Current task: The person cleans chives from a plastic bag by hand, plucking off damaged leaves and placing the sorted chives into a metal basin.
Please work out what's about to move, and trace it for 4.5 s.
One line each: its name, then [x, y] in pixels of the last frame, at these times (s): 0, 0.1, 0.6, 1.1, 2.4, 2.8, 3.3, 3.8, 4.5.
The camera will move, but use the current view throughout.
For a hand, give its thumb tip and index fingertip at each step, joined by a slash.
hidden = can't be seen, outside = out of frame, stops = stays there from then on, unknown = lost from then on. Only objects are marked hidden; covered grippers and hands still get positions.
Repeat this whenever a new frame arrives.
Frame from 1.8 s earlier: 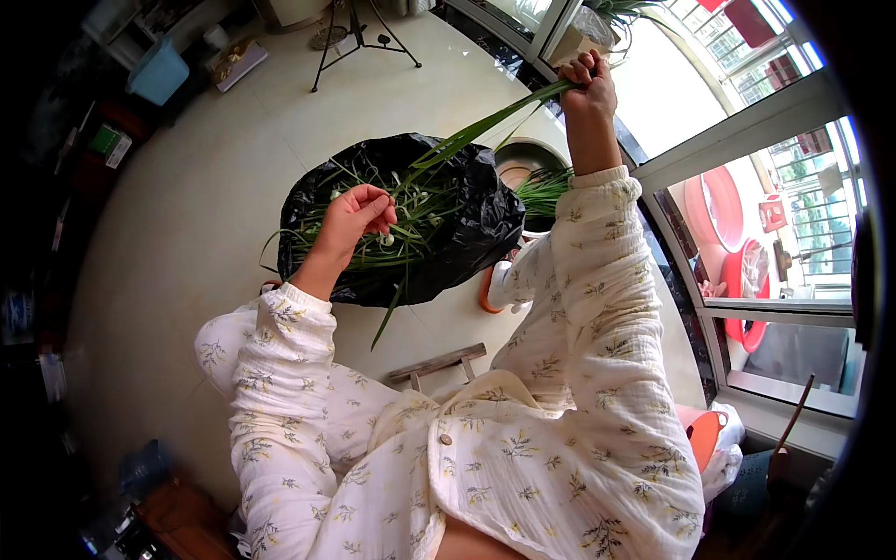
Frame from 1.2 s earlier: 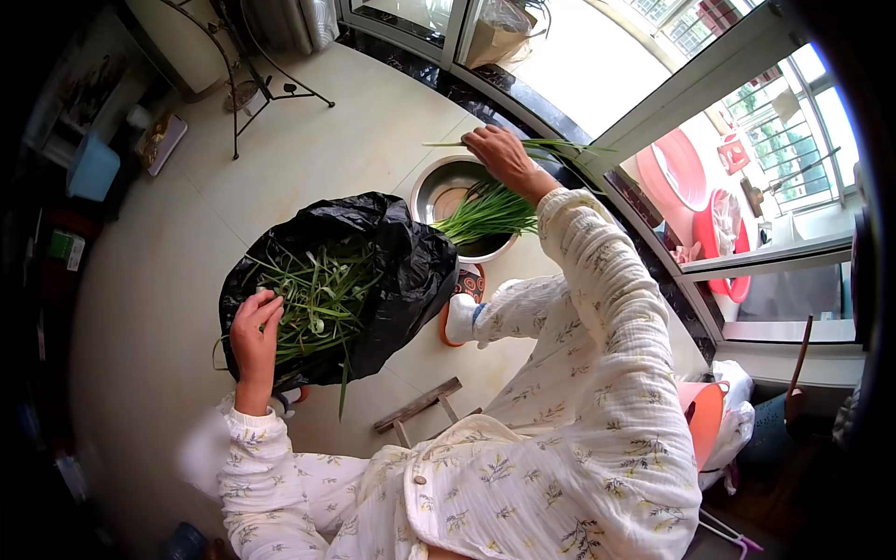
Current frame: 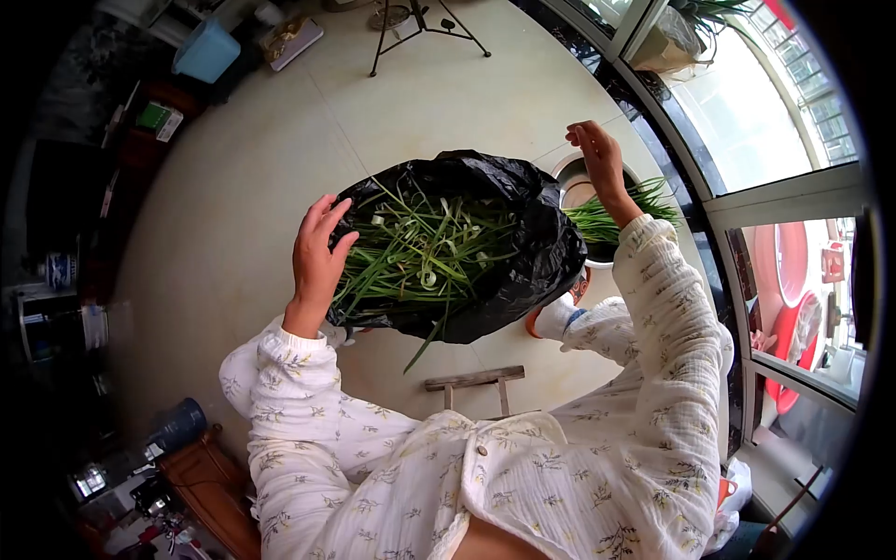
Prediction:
green chive stalk: hidden hidden hidden [361, 279] [405, 298] [433, 282] [440, 299] [465, 288] [475, 297]
left hand: [353, 232]/[347, 210] [337, 243]/[335, 226] [348, 319]/[345, 314] [363, 331]/[363, 335] [391, 273]/[405, 259] [382, 226]/[373, 219] [419, 235]/[422, 236] [423, 237]/[427, 239] [417, 235]/[412, 238]
right hand: [576, 129]/[571, 129] [524, 151]/[520, 147] [397, 303]/[379, 295] [388, 315]/[382, 310] [392, 219]/[397, 232] [429, 216]/[420, 228] [426, 250]/[421, 231] [434, 241]/[441, 233] [435, 252]/[445, 242]

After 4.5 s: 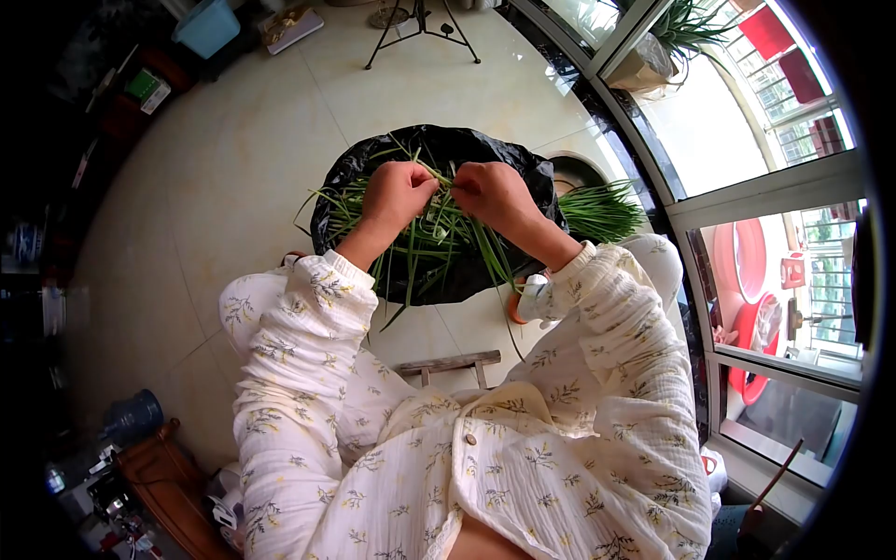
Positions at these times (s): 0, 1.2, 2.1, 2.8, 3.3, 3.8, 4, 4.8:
green chive stalk: [487, 241] [495, 237] [490, 240] [492, 227] [506, 165] [535, 153] [538, 150] [540, 147]
left hand: [436, 182]/[430, 186] [451, 175]/[458, 172] [447, 164]/[456, 167] [424, 183]/[420, 166] [477, 181]/[518, 210] [466, 214]/[496, 235] [471, 227]/[489, 243] [460, 220]/[473, 226]
right hand: [456, 194]/[464, 188] [474, 168]/[459, 181] [462, 185]/[452, 203] [484, 168]/[475, 194] [549, 94]/[529, 95] [591, 82]/[577, 79] [597, 80]/[583, 76] [598, 79]/[584, 75]

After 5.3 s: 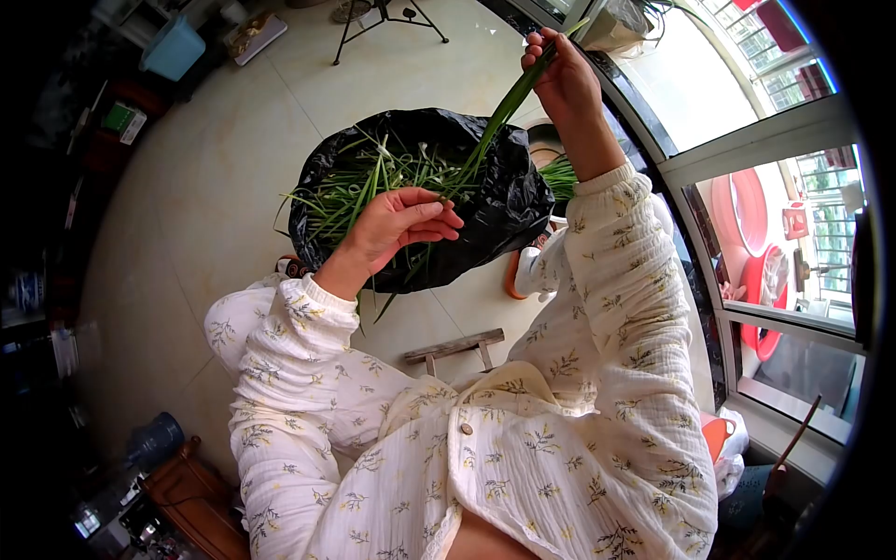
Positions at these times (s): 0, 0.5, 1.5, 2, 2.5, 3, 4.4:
green chive stalk: [505, 111] [504, 111] [549, 91] [581, 99] [609, 108] [606, 151] hidden
left hand: [436, 204]/[450, 205] [436, 197]/[440, 205] [409, 182]/[400, 166] [431, 181]/[427, 177] [418, 175]/[421, 174] [410, 187]/[406, 161] [377, 177]/[364, 175]
right hand: [561, 35]/[544, 32] [574, 40]/[557, 36] [628, 47]/[616, 39] unknown

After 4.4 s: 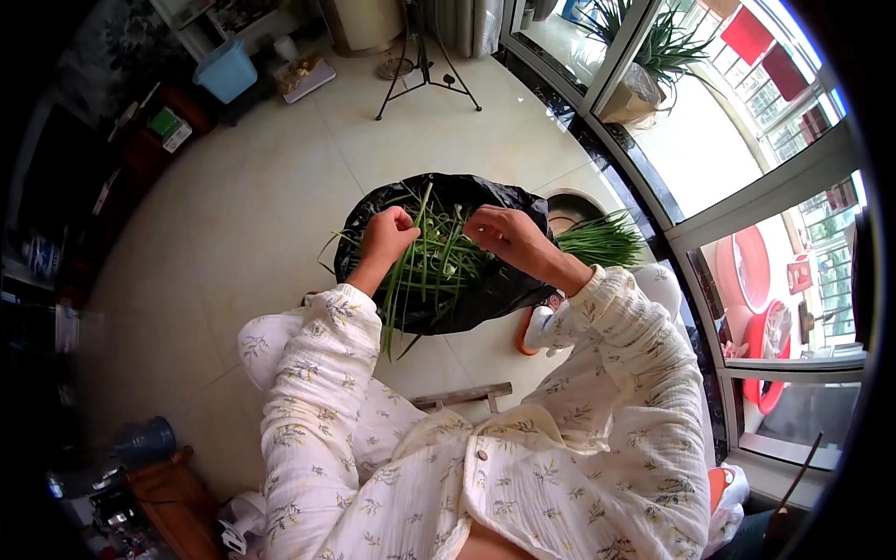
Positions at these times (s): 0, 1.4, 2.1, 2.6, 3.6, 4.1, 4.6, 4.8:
green chive stalk: [399, 269] [508, 278] [525, 291] [486, 284] [498, 263] [510, 203] [552, 182] [647, 157]
left hand: [418, 229]/[407, 227] [441, 230]/[438, 228] [433, 230]/[434, 222] [451, 232]/[457, 234] [444, 237]/[447, 232] [476, 252]/[503, 268] [471, 254]/[491, 270] [451, 252]/[461, 251]
right hand: [476, 236]/[474, 232] [465, 245]/[469, 253] [486, 248]/[486, 262] [459, 245]/[456, 260] [499, 184]/[479, 200] [545, 124]/[522, 126] [603, 100]/[582, 98] [655, 102]/[644, 96]

